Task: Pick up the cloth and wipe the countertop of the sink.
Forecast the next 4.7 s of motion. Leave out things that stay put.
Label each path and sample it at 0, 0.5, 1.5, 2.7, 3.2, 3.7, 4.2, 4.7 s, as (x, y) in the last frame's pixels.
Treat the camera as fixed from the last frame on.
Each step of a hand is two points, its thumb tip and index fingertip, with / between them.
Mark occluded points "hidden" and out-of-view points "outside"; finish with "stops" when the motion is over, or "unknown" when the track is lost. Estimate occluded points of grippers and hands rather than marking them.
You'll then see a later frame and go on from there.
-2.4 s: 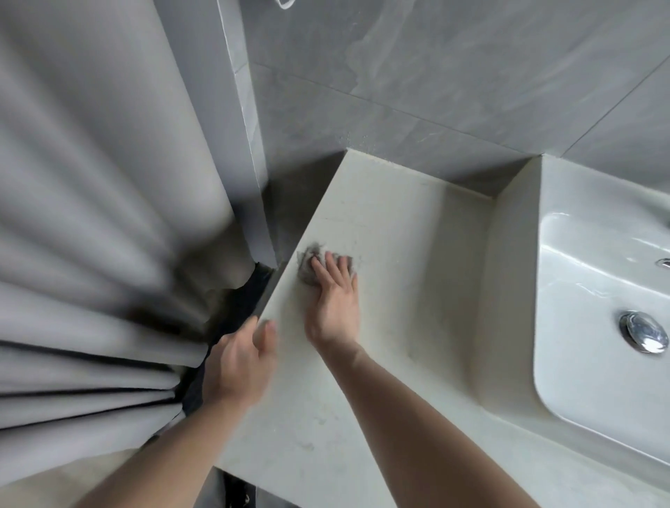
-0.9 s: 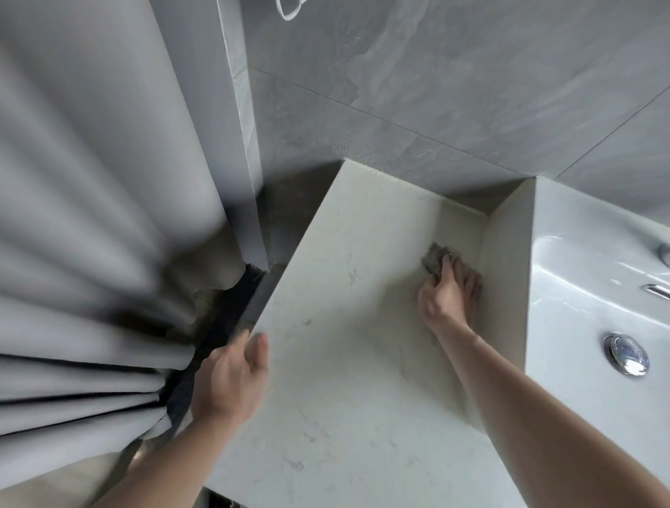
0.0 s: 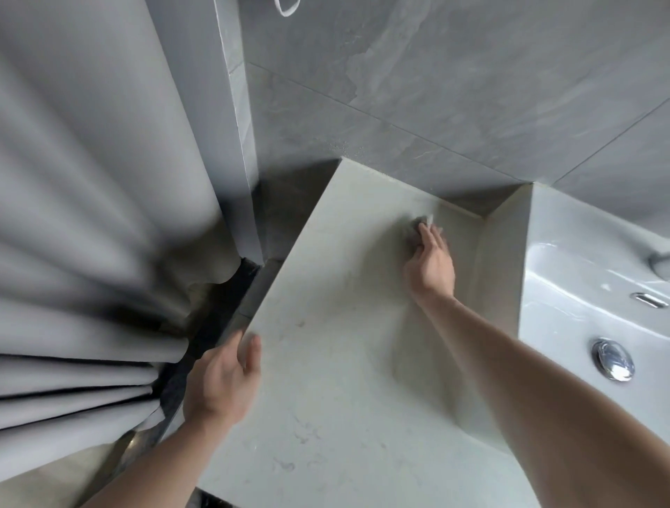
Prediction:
small grey cloth: (422, 226) (355, 209) (405, 195) (340, 190) (415, 216) (421, 236) (365, 296) (298, 280)
right hand: (424, 257)/(425, 230) (345, 235)/(357, 207) (394, 214)/(417, 194) (333, 206)/(352, 185) (430, 226)/(424, 207) (421, 252)/(434, 235) (372, 314)/(380, 280) (294, 301)/(303, 269)

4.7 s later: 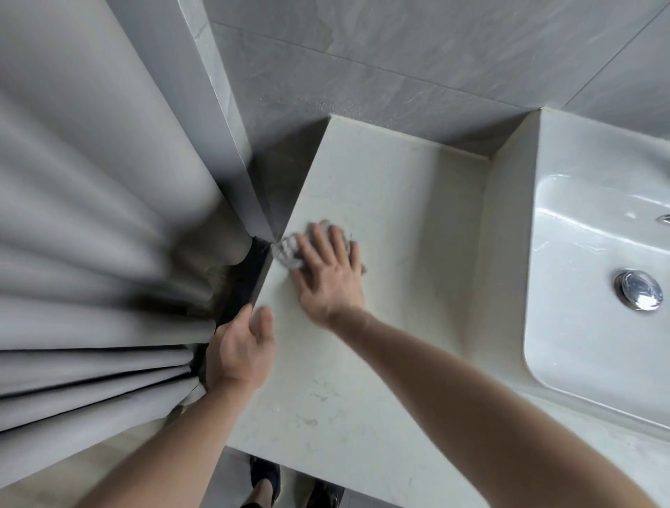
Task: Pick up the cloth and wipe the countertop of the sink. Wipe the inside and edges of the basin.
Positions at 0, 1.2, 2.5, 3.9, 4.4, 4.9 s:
small grey cloth: (299, 249) (318, 359) (375, 433) outside outside outside
left hand: (264, 307)/(256, 318) (264, 307)/(255, 311) (283, 403)/(277, 328) (543, 317)/(513, 278) (531, 278)/(489, 257) (519, 271)/(478, 269)
right hand: (298, 270)/(303, 237) (312, 385)/(330, 340) (391, 476)/(400, 420) outside outside outside

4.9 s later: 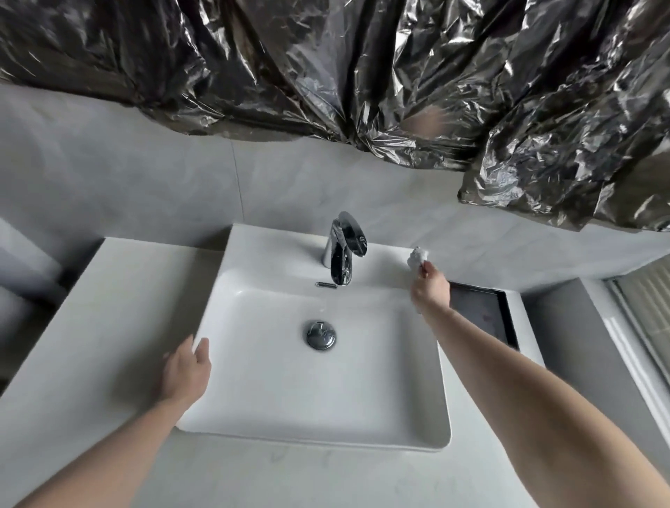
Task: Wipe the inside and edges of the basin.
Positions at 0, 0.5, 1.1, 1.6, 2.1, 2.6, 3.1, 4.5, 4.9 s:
small grey cloth: (418, 259) (387, 257) (324, 277) (298, 248) (231, 249) (276, 260) (325, 295) (217, 304) (195, 412)
left hand: (202, 343)/(188, 345) (201, 348)/(186, 348) (203, 349)/(190, 351) (203, 341)/(194, 340) (202, 340)/(200, 346) (203, 340)/(199, 338) (204, 340)/(196, 337) (185, 360)/(195, 374) (183, 374)/(198, 372)
right hand: (422, 274)/(415, 270) (378, 271)/(381, 252) (332, 305)/(324, 276) (296, 267)/(297, 247) (220, 279)/(212, 259) (283, 293)/(280, 261) (344, 322)/(320, 289) (224, 320)/(208, 315) (220, 430)/(195, 429)

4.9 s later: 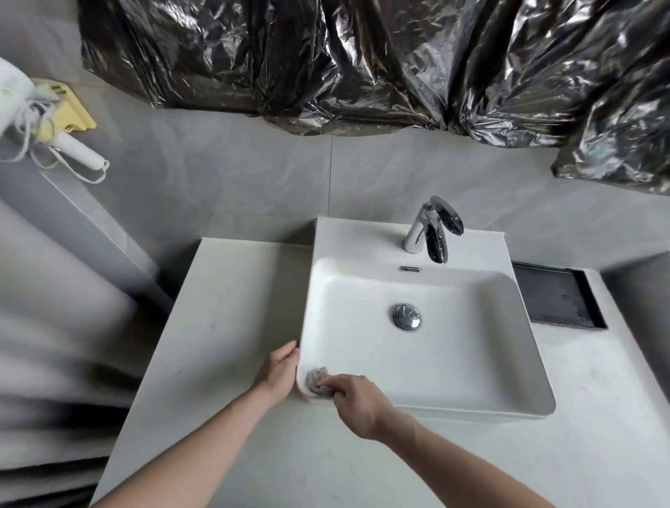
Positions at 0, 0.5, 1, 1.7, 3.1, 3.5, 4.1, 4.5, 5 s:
small grey cloth: (317, 381) (312, 379) (451, 401) (464, 403) (536, 345) (517, 286) (507, 264) (521, 323) (547, 430)
left hand: (299, 350)/(314, 347) (297, 359)/(304, 371) (296, 360)/(301, 370) (299, 362)/(312, 360) (294, 364)/(300, 350) (302, 337)/(309, 331) (300, 338)/(312, 326) (300, 338)/(310, 325) (302, 352)/(307, 338)
right hand: (342, 397)/(319, 397) (312, 391)/(303, 388) (460, 401)/(447, 403) (479, 409)/(460, 406) (557, 361)/(536, 344) (527, 301)/(520, 286) (504, 259)/(493, 257) (517, 290)/(508, 302) (552, 413)/(551, 433)

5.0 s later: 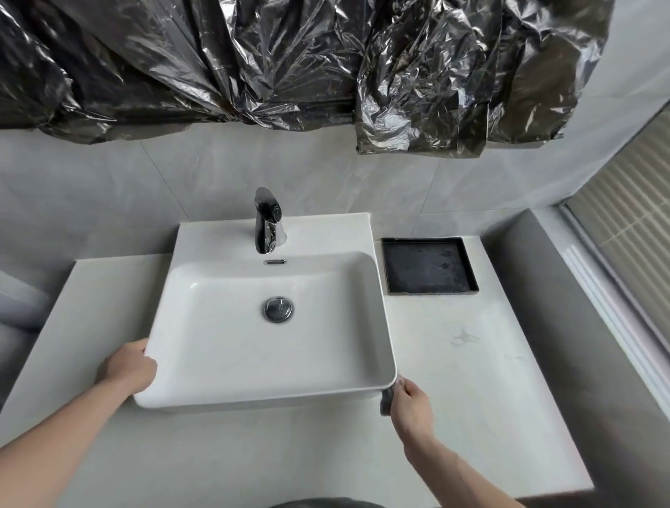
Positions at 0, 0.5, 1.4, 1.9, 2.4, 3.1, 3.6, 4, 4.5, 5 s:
small grey cloth: (388, 399) (386, 395) (161, 420) (122, 418) (145, 357) hidden hidden hidden hidden (209, 418)
left hand: (145, 364)/(160, 348) (138, 386)/(152, 368) (124, 429)/(139, 425) (118, 418)/(137, 410) (142, 352)/(152, 349) (179, 237)/(182, 240) (179, 264)/(185, 277) (157, 327)/(164, 339) (138, 384)/(149, 396) (192, 421)/(205, 415)
right hand: (396, 382)/(390, 402) (393, 387)/(381, 384) (158, 425)/(155, 414) (127, 414)/(129, 428) (217, 392)/(227, 368) (219, 379)/(224, 361) (222, 378)/(224, 362) (221, 393)/(216, 416) (236, 420)/(243, 390) (284, 423)/(289, 386)

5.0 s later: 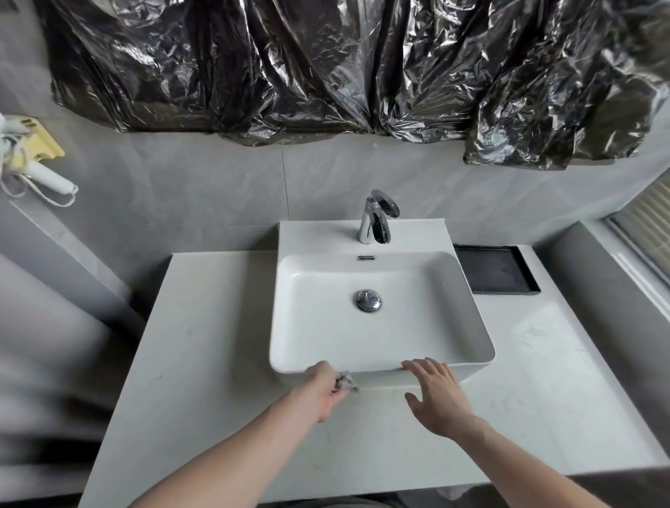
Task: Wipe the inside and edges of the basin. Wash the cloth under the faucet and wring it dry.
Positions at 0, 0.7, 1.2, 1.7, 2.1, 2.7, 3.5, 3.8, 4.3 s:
small grey cloth: (344, 382) (371, 354) (417, 318) (419, 236) (382, 201) (402, 227) (420, 281) (419, 273) (441, 281)
left hand: (328, 386)/(343, 379) (366, 334)/(373, 350) (406, 297)/(413, 298) (395, 226)/(396, 229) (359, 221)/(367, 215) (359, 220)/(367, 214) (383, 210)/(389, 215) (386, 197)/(390, 205) (413, 269)/(407, 271)
right hand: (407, 390)/(403, 360) (425, 372)/(416, 355) (428, 310)/(432, 321) (436, 220)/(436, 232) (395, 191)/(390, 193) (390, 217)/(399, 221) (422, 269)/(428, 281) (426, 255)/(429, 266) (419, 263)/(425, 270)

